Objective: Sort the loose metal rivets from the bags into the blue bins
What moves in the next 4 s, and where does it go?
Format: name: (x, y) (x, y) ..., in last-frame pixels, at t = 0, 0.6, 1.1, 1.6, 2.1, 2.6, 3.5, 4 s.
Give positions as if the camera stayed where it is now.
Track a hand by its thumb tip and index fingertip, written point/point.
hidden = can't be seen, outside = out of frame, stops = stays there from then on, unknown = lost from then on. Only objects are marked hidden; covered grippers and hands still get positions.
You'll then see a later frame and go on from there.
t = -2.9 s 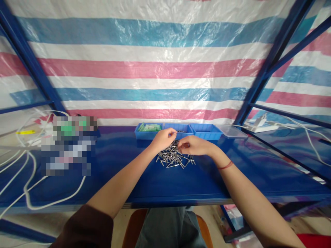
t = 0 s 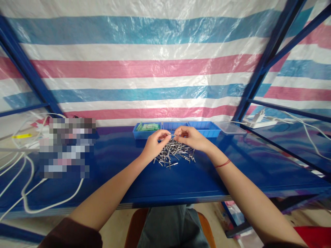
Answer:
silver metal rivet: hidden hidden hidden (176, 141) (173, 137) (171, 135) hidden hidden
left hand: (170, 137)/(170, 135) (173, 147)/(175, 147) (172, 152)/(174, 152) (173, 150)/(174, 147) (172, 139)/(172, 138) (169, 136)/(170, 137) (165, 138)/(169, 137) (165, 143)/(168, 144)
right hand: (173, 139)/(176, 138) (179, 126)/(181, 124) (182, 152)/(176, 152) (178, 144)/(177, 146) (174, 138)/(174, 140) (172, 137)/(173, 137) (176, 147)/(170, 150) (173, 147)/(171, 149)

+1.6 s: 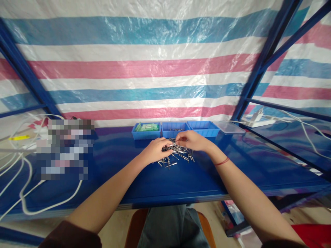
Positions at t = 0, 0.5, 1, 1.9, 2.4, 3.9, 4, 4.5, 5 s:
silver metal rivet: (175, 141) (172, 137) (170, 135) hidden hidden hidden hidden hidden hidden
silver metal rivet: hidden hidden hidden hidden (166, 143) (179, 125) hidden hidden hidden
left hand: (172, 150)/(174, 147) (170, 139)/(171, 139) (168, 136)/(169, 137) (164, 138)/(168, 138) (164, 143)/(167, 144) (166, 141)/(167, 143) (165, 143)/(165, 146) (164, 145)/(166, 148) (166, 150)/(168, 150)
right hand: (177, 144)/(176, 146) (173, 138)/(173, 140) (171, 137)/(172, 137) (175, 147)/(169, 150) (172, 147)/(170, 149) (181, 124)/(180, 125) (181, 128)/(179, 129) (172, 152)/(172, 155) (173, 150)/(173, 152)

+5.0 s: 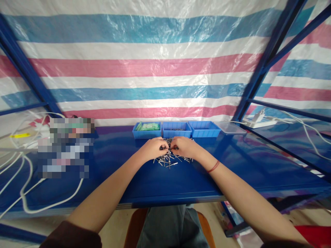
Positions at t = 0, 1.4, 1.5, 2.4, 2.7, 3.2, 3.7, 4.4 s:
left hand: (166, 150)/(168, 150) (170, 139)/(169, 139) (169, 138)/(169, 137) (168, 148)/(169, 147) (166, 147)/(168, 148) (167, 149)/(167, 148) (169, 140)/(169, 142) (170, 139)/(170, 140)
right hand: (174, 150)/(173, 152) (169, 135)/(168, 135) (170, 134)/(169, 134) (176, 142)/(173, 144) (172, 147)/(169, 148) (168, 146)/(168, 148) (171, 139)/(170, 142) (170, 136)/(170, 134)

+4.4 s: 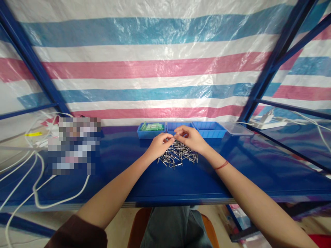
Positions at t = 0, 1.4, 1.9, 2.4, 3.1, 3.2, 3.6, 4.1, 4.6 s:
left hand: (174, 139)/(175, 140) (169, 144)/(174, 144) (172, 146)/(175, 147) (172, 146)/(175, 146) (173, 137)/(174, 138) (173, 137)/(174, 137) (172, 137)/(173, 137) (172, 143)/(174, 141) (170, 146)/(174, 145)
right hand: (175, 136)/(174, 134) (186, 141)/(184, 144) (188, 148)/(185, 151) (189, 141)/(185, 144) (175, 138)/(175, 139) (175, 137)/(175, 139) (175, 137)/(176, 137) (183, 128)/(183, 127) (180, 143)/(179, 144)

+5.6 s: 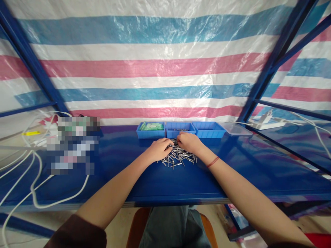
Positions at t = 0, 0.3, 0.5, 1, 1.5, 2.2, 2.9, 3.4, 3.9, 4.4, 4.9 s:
left hand: (172, 148)/(174, 146) (172, 148)/(174, 146) (172, 148)/(174, 146) (172, 148)/(174, 146) (172, 149)/(174, 146) (173, 149)/(175, 146) (173, 149)/(175, 146) (172, 149)/(175, 146) (172, 149)/(175, 146) (173, 146)/(174, 143) (172, 136)/(173, 136)
right hand: (180, 141)/(179, 143) (181, 141)/(180, 143) (181, 141)/(181, 142) (183, 142)/(180, 144) (179, 142)/(179, 144) (179, 144)/(178, 146) (179, 145)/(178, 148) (180, 142)/(178, 145) (180, 147)/(179, 147) (182, 145)/(181, 146) (173, 137)/(174, 139)

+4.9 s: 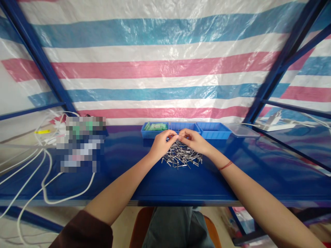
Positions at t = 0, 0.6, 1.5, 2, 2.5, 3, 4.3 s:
left hand: (177, 137)/(177, 136) (177, 136)/(179, 138) (171, 144)/(175, 143) (166, 147)/(169, 144) (164, 144)/(169, 144) (161, 141)/(167, 141) (166, 143)/(167, 141)
right hand: (178, 138)/(179, 139) (179, 134)/(181, 136) (191, 140)/(189, 143) (180, 146)/(176, 148) (176, 154)/(171, 148) (183, 153)/(178, 146) (206, 144)/(200, 143)

